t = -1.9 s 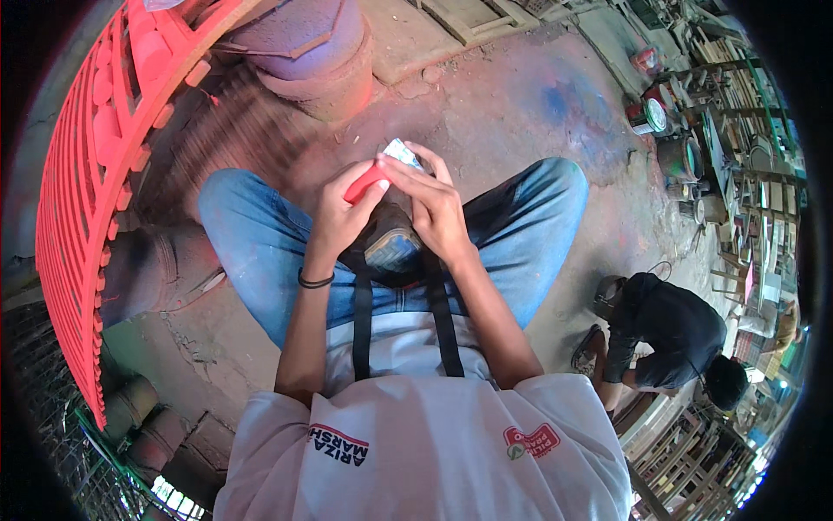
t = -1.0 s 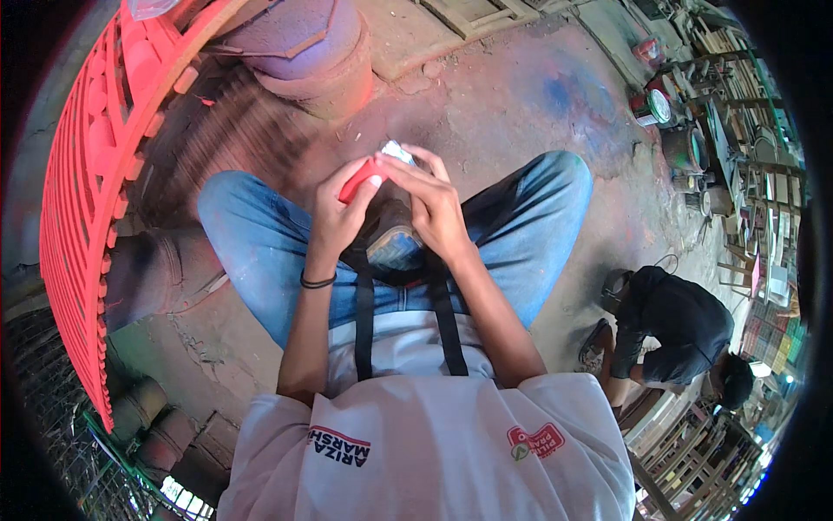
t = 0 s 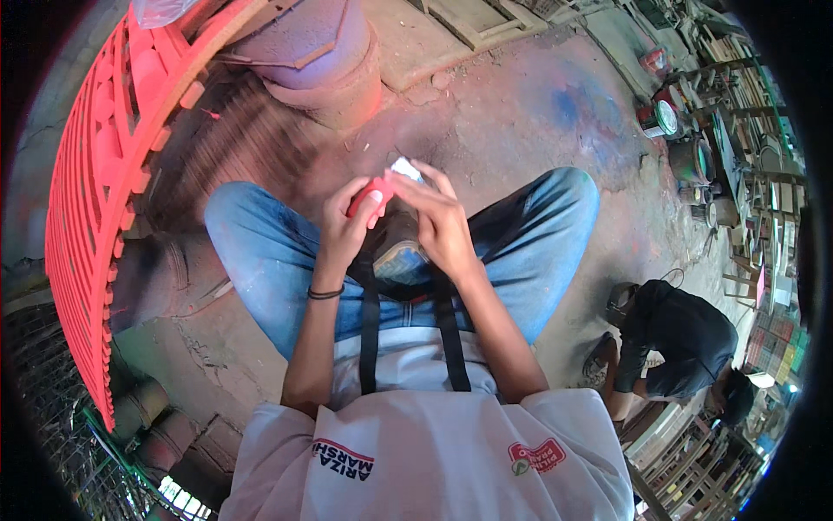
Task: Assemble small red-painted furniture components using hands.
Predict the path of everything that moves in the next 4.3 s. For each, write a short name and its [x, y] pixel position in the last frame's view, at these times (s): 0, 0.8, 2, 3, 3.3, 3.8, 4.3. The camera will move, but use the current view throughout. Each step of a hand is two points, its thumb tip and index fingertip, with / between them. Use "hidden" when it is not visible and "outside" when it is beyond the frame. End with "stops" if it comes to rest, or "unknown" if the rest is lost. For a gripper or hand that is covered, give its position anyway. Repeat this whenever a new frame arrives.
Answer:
left hand: [374, 189]/[382, 194] [355, 189]/[364, 195] [357, 184]/[367, 194] [364, 186]/[371, 195] [370, 188]/[377, 199] [378, 192]/[382, 196] [386, 201]/[380, 189]
right hand: [421, 207]/[391, 178] [413, 213]/[378, 189] [412, 214]/[380, 191] [413, 212]/[379, 190] [416, 206]/[385, 186] stops

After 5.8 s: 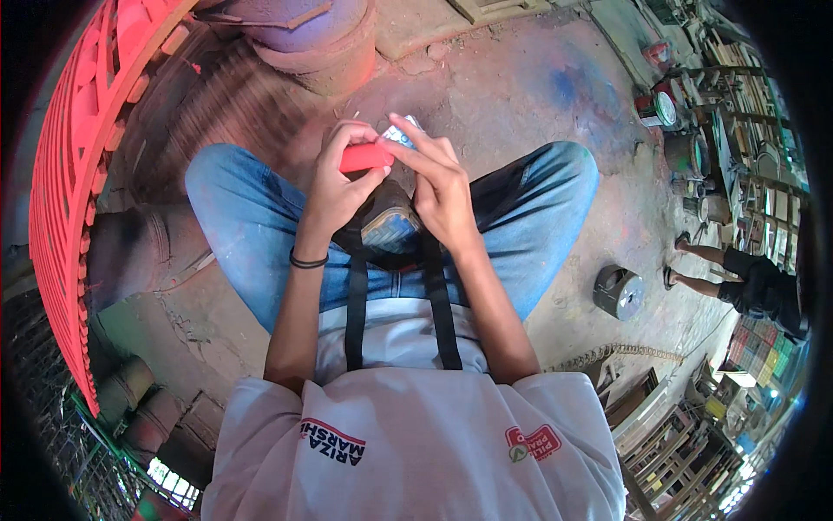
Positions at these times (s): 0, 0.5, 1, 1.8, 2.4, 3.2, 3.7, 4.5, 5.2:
red wooden cylinder: [366, 156] [372, 164] [364, 157] [361, 148] [366, 156] [358, 158] [356, 153] [356, 139] [360, 143]
sandpaper strip with white printed back: [401, 133] [401, 132] [411, 171] [408, 170] [392, 145] [402, 148] [418, 149] [419, 137] [423, 143]
left hand: [384, 167]/[374, 140] [389, 179]/[385, 148] [382, 172]/[378, 134] [376, 161]/[371, 130] [379, 169]/[374, 136] [375, 170]/[377, 140] [371, 163]/[375, 140] [372, 148]/[375, 131] [378, 148]/[384, 132]
right hand: [423, 168]/[389, 140] [429, 168]/[403, 140] [425, 207]/[441, 176] [305, 444]/[284, 427] [399, 173]/[384, 130] [420, 165]/[416, 151] [522, 120]/[532, 115] [526, 112]/[533, 113] [503, 120]/[516, 114]

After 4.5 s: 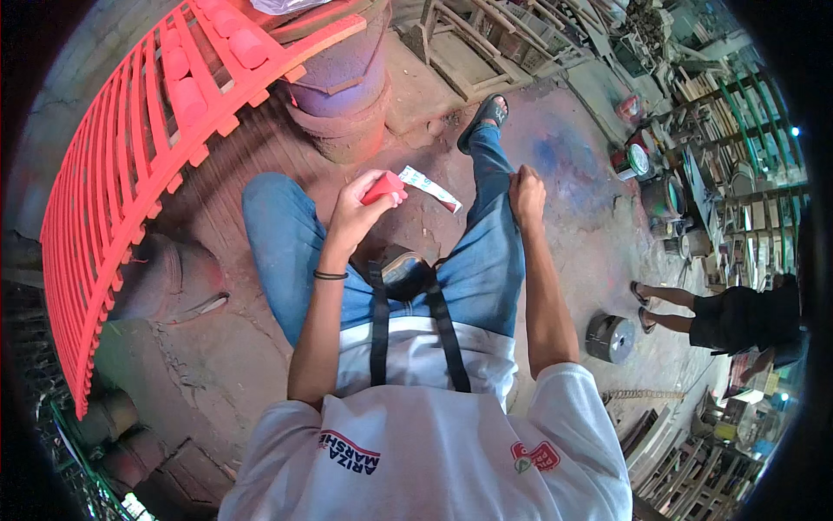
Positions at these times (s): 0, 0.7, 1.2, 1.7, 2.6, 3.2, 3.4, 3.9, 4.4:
sandpaper strip with white printed back: [431, 189] [434, 194] [432, 193] [433, 187] [427, 171] [419, 173] [421, 172] [431, 185] [414, 176]
left hand: [395, 197]/[397, 184] [400, 196]/[404, 185] [397, 194]/[401, 184] [398, 196]/[402, 185] [397, 197]/[399, 181] [378, 191]/[389, 185] [375, 188]/[393, 189] [366, 180]/[376, 174] [372, 181]/[391, 167]
right hand: [510, 173]/[516, 173] [492, 183]/[502, 177] [473, 188]/[479, 181] [479, 189]/[485, 180] [437, 211]/[419, 178] [421, 212]/[401, 184] [422, 208]/[402, 181] [427, 201]/[420, 171] [429, 206]/[417, 172]

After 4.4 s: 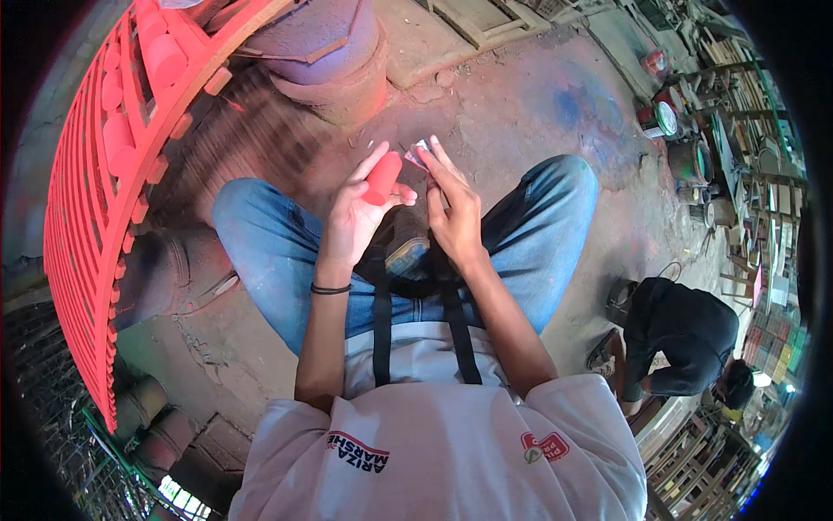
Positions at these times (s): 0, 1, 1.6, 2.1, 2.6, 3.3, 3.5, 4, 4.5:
red wooden cylinder: [381, 178] [385, 179] [388, 178] [376, 180] [385, 183] [390, 198] [385, 197] [389, 194] [399, 198]
sandpaper strip with white printed back: [418, 155] [421, 152] [429, 151] [409, 160] [421, 157] [416, 170] [413, 172] [417, 168] [427, 167]
left hand: [365, 171]/[389, 147] [388, 184]/[388, 152] [384, 189]/[387, 156] [383, 186]/[380, 155] [385, 192]/[384, 159] [395, 206]/[381, 164] [393, 206]/[377, 164] [395, 208]/[379, 165] [404, 213]/[384, 159]
right hand: [438, 189]/[421, 151] [426, 196]/[400, 166] [433, 198]/[414, 157] [424, 204]/[396, 169] [427, 203]/[400, 169] [431, 211]/[399, 182] [433, 216]/[399, 186] [433, 213]/[400, 186] [436, 207]/[404, 180]

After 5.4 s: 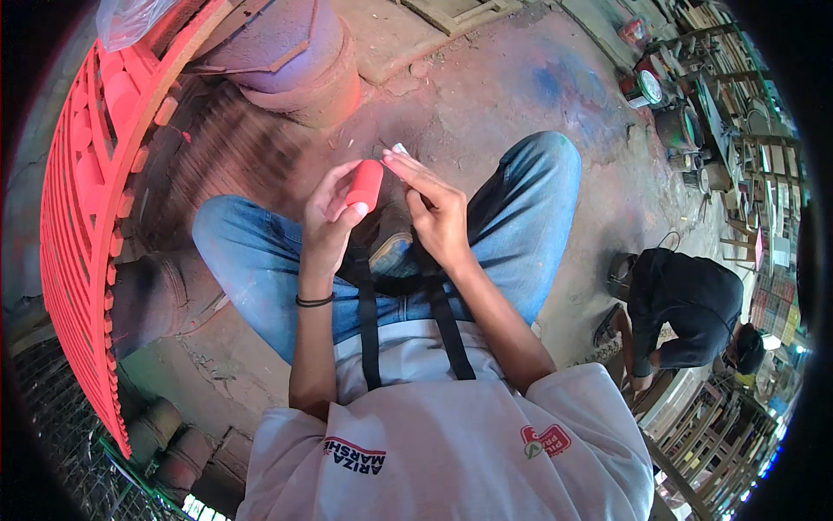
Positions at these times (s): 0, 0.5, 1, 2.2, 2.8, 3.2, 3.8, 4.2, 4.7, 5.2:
red wooden cylinder: [364, 186] [358, 191] [365, 192] [366, 194] [370, 198] [360, 202] [366, 201] [352, 202] [347, 195] [357, 199]
sandpaper strip with white printed back: [398, 152] [391, 160] [398, 156] [391, 171] [392, 161] [384, 175] [392, 165] [392, 164] [381, 180] [405, 147]
left hand: [364, 202]/[359, 161] [364, 200]/[357, 163] [366, 201]/[364, 164] [370, 207]/[368, 171] [369, 214]/[372, 179] [366, 215]/[368, 182] [365, 219]/[371, 186] [350, 219]/[363, 175] [340, 216]/[352, 164] [352, 219]/[366, 172]
right hand: [414, 194]/[390, 162] [405, 201]/[375, 175] [409, 197]/[379, 173] [409, 205]/[376, 184] [405, 201]/[374, 181] [408, 212]/[372, 189] [408, 206]/[374, 182] [416, 203]/[388, 169] [400, 218]/[364, 194] [419, 189]/[390, 158]

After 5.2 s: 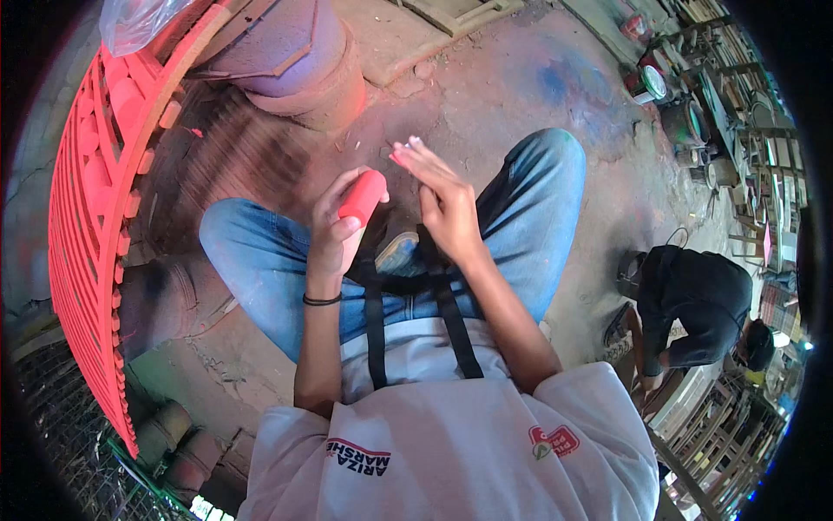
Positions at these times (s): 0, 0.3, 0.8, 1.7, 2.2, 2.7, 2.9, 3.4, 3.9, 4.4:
red wooden cylinder: [362, 198] [364, 195] [362, 193] [372, 209] [378, 214] [384, 214] [391, 213] [376, 204] [378, 208] [380, 217]
sandpaper strip with white printed back: [409, 146] [393, 155] [392, 163] [392, 174] [394, 179] [415, 167] [411, 169] [400, 168] [399, 183] [418, 157]
left hand: [357, 218]/[371, 171] [361, 214]/[373, 171] [360, 210]/[367, 169] [375, 222]/[377, 184] [385, 230]/[384, 191] [393, 236]/[388, 192] [398, 240]/[394, 190] [382, 224]/[379, 184] [385, 230]/[382, 189] [386, 246]/[386, 195]
right hand: [424, 187]/[395, 157] [412, 200]/[381, 171] [406, 202]/[373, 175] [412, 215]/[379, 195] [420, 215]/[382, 196] [435, 204]/[400, 183] [434, 210]/[403, 182] [412, 204]/[384, 188] [421, 220]/[384, 200] [433, 202]/[403, 177]

